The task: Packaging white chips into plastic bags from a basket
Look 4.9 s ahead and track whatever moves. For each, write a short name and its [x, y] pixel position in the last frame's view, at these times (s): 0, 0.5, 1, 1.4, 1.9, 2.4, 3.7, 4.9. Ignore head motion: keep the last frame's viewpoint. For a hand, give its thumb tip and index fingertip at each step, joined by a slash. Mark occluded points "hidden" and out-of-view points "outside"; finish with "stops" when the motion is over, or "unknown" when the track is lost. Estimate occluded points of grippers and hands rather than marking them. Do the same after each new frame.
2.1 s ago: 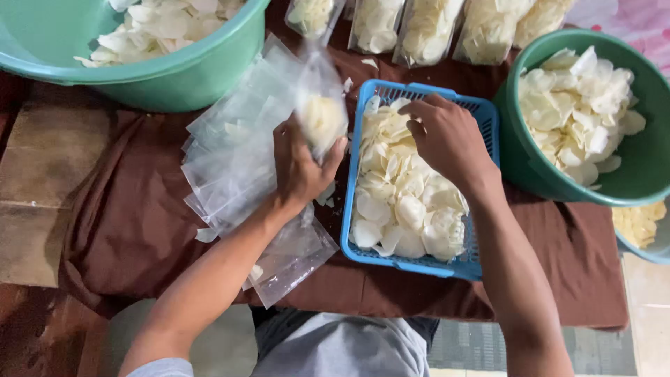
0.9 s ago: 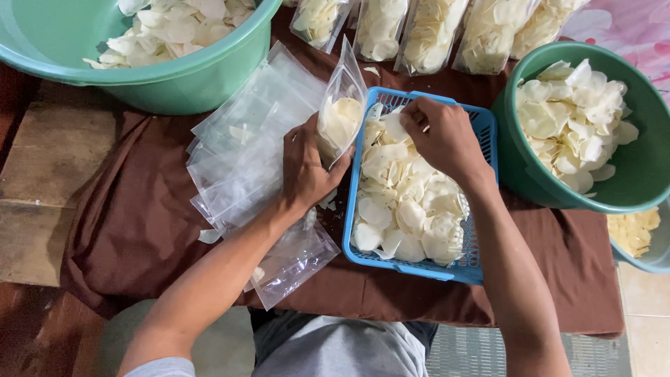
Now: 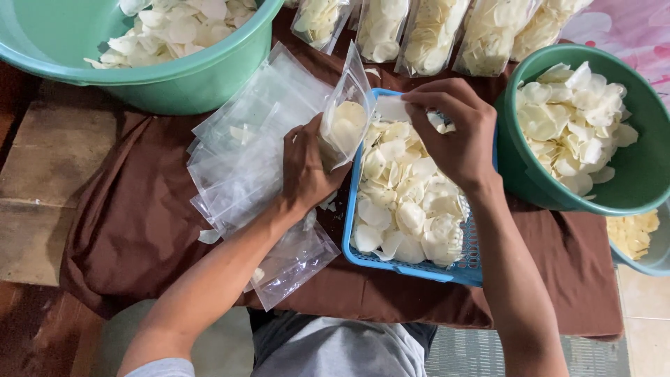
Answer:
clear plastic bag of chips: [347, 117] [354, 129] [352, 127] [355, 128] [353, 128] [353, 126] [338, 115] [352, 127]
right hand: [410, 104]/[405, 101] [403, 114]/[406, 107] [449, 227]/[485, 177] [445, 275]/[474, 264] [419, 227]/[432, 211] [393, 190]/[389, 153] [397, 132]/[398, 116] [384, 102]/[410, 93]

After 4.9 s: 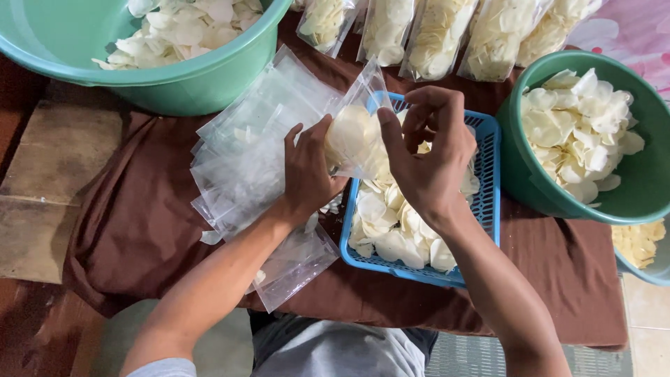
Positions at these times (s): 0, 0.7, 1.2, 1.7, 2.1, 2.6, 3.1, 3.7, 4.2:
clear plastic bag of chips: [355, 131] [344, 114] [346, 114] [347, 116] [347, 118] [349, 120] [353, 124] stops
small bunch of white chips: hidden hidden hidden hidden hidden [396, 128] [402, 107] [377, 65] hidden
right hand: [388, 107]/[414, 98] [426, 167]/[465, 135] [452, 148]/[461, 128] [420, 135]/[405, 110] [405, 152]/[402, 142] [395, 133]/[397, 112] [408, 107]/[413, 103] [367, 80]/[384, 88] [365, 101]/[368, 103]

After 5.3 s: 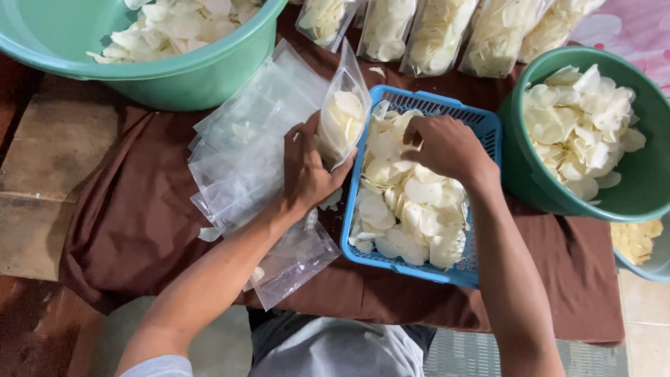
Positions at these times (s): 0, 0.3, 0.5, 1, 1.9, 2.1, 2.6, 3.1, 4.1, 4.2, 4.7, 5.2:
clear plastic bag of chips: [343, 113] [327, 112] [323, 115] [331, 114] [351, 119] [351, 119] [354, 120] [354, 127] [334, 125] [329, 121] [341, 105] [346, 109]
white chip: hidden hidden hidden hidden hidden [383, 154] [402, 123] [382, 118] hidden hidden hidden hidden
right hand: [409, 155]/[411, 140] [415, 128]/[419, 127] [399, 135]/[403, 133] [394, 142]/[399, 139] [383, 157]/[384, 146] [381, 162]/[383, 151] [410, 121]/[411, 120] [392, 109]/[412, 107] [430, 84]/[426, 80] [431, 80]/[431, 80] [440, 124]/[443, 119] [437, 129]/[428, 124]

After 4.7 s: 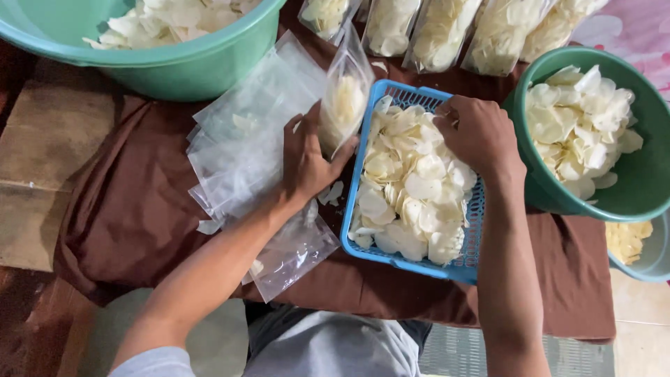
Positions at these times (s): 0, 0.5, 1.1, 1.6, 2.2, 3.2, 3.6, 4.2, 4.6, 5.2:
clear plastic bag of chips: [344, 99] [350, 104] [353, 105] [361, 120] [362, 121] [347, 99] [351, 103] [352, 105] [353, 108] [361, 122]
small bunch of white chips: hidden hidden [419, 123] [432, 90] [418, 116] hidden hidden hidden hidden hidden
speckled white chip: hidden hidden hidden hidden hidden hidden hidden [425, 101] [418, 103] [399, 107]
left hand: [358, 140]/[324, 104] [360, 143]/[329, 104] [359, 143]/[331, 105] [358, 150]/[333, 108] [352, 150]/[337, 111] [358, 139]/[325, 101] [359, 142]/[329, 102] [358, 144]/[331, 104] [357, 146]/[331, 105] [354, 150]/[336, 107]
right hand: [442, 121]/[445, 116] [439, 126]/[430, 121] [431, 127]/[428, 119] [439, 91]/[446, 116] [410, 112]/[433, 147] [431, 134]/[431, 120] [423, 137]/[416, 133] [437, 108]/[435, 89] [406, 140]/[406, 129] [415, 99]/[436, 97]

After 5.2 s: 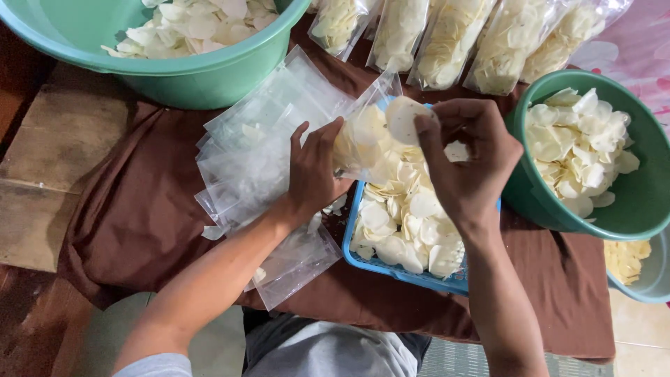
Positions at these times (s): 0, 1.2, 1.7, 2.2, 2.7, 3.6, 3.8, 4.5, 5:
right hand: [421, 112]/[441, 112] [383, 155]/[373, 139] [373, 170]/[373, 145] [372, 169]/[375, 142] [378, 164]/[383, 145] [433, 139]/[430, 130] [431, 153]/[432, 137] [401, 140]/[406, 129] [467, 91]/[464, 88]

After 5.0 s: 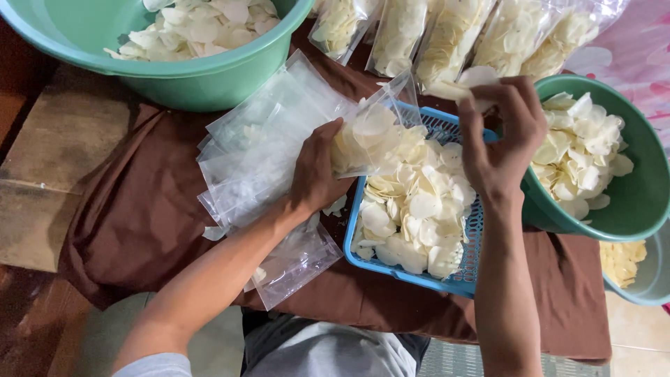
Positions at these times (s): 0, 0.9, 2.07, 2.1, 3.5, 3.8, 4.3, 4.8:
clear plastic bag of chips: [372, 132] [373, 146] [377, 143] [377, 143] [359, 123] [351, 122] [363, 121] [365, 124]
small bunch of white chips: [464, 87] [417, 128] hidden hidden hidden hidden hidden hidden
right hand: [464, 96]/[462, 93] [402, 143]/[401, 148] [405, 149]/[418, 125] [402, 149]/[424, 119] [421, 158]/[419, 139] [403, 160]/[398, 156] [418, 138]/[416, 133] [421, 143]/[419, 137]

